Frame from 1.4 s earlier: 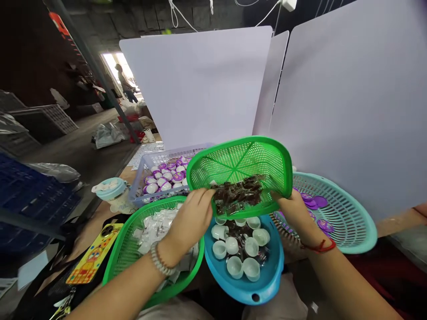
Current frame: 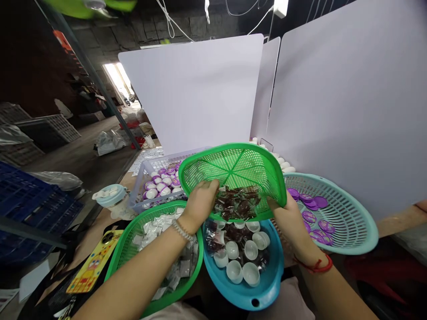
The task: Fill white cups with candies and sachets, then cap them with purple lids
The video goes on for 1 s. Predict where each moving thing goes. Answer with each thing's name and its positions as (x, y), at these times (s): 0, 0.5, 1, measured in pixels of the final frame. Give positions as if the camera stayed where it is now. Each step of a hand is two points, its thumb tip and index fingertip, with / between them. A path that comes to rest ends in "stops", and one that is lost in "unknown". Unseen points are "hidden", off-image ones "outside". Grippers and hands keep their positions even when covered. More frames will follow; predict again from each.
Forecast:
green plastic basket: (233, 180) (242, 184) (246, 186)
white sachet with purple print: hidden (207, 208) (196, 223)
left hand: (215, 191)/(218, 191) (201, 212)/(203, 205) (193, 224)/(201, 229)

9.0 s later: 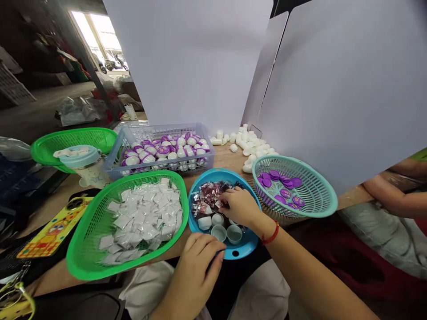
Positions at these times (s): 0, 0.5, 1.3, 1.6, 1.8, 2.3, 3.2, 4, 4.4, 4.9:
white sachet with purple print: (220, 204) (234, 186) (219, 172) (214, 172) (217, 173) (225, 171) (214, 229) (215, 288) (229, 249) (215, 232)
small white cup: (219, 234) (219, 234) (219, 234) (219, 234) (219, 234) (219, 234) (202, 235) (171, 227) (155, 223) (193, 236)
white sachet in clear wrap: hidden hidden hidden hidden hidden hidden hidden hidden (180, 220) (212, 230)
left hand: (219, 251)/(229, 252) (216, 252)/(227, 252) (213, 260)/(224, 250) (211, 259)/(222, 249) (210, 259)/(223, 249) (210, 261)/(222, 248) (188, 246)/(194, 225) (146, 233)/(153, 229) (178, 211)/(172, 216) (217, 230)/(215, 226)
right hand: (221, 207)/(219, 204) (226, 190)/(228, 184) (212, 177)/(222, 171) (216, 169)/(217, 166) (217, 171)/(219, 168) (221, 182)/(223, 168) (197, 247)/(187, 245) (202, 315)/(195, 300) (225, 255)/(210, 243) (209, 240)/(217, 224)

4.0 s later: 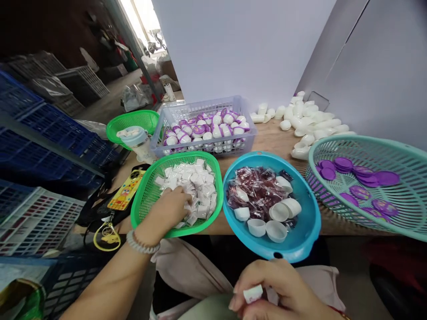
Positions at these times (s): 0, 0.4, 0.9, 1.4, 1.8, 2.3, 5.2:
white sachet with purple print: (253, 293) (274, 258) (255, 230) (257, 232) (242, 224) (249, 238) hidden
small white cup: (205, 211) (191, 204) (229, 228) (238, 232) (248, 238) (244, 241) (264, 265)
white sachet in clear wrap: hidden (215, 206) (251, 226) (251, 230) (242, 227) (246, 235) hidden
left hand: (184, 207)/(189, 205) (213, 197)/(207, 200) (259, 230)/(256, 224) (242, 217)/(252, 217) (257, 226)/(255, 225) (253, 232)/(251, 235) (282, 298)/(261, 251)
right hand: (237, 315)/(229, 295) (268, 261)/(250, 245) (247, 237)/(258, 220) (258, 241)/(263, 238) (250, 228)/(248, 231) (262, 242)/(255, 247) (254, 301)/(271, 262)

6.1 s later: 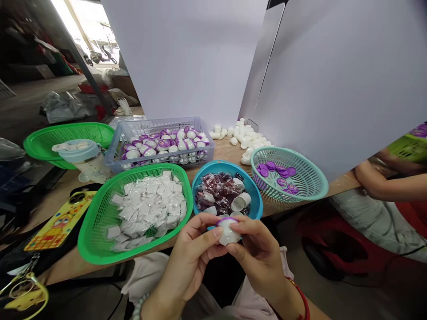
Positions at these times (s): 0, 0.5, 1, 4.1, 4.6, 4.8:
small white cup: (228, 233) (223, 240) (222, 225) hidden hidden hidden
purple lid: (228, 220) (223, 227) (219, 215) hidden hidden hidden
right hand: (228, 245)/(234, 229) (222, 251)/(226, 242) (225, 233)/(222, 211) (195, 262)/(201, 249) unknown

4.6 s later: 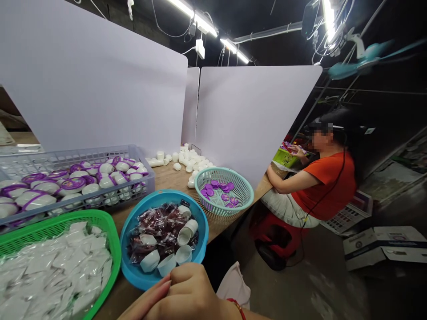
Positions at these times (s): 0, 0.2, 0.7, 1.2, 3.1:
small white cup: hidden hidden (171, 282) (142, 244) hidden
purple lid: hidden hidden (171, 267) (141, 235) hidden

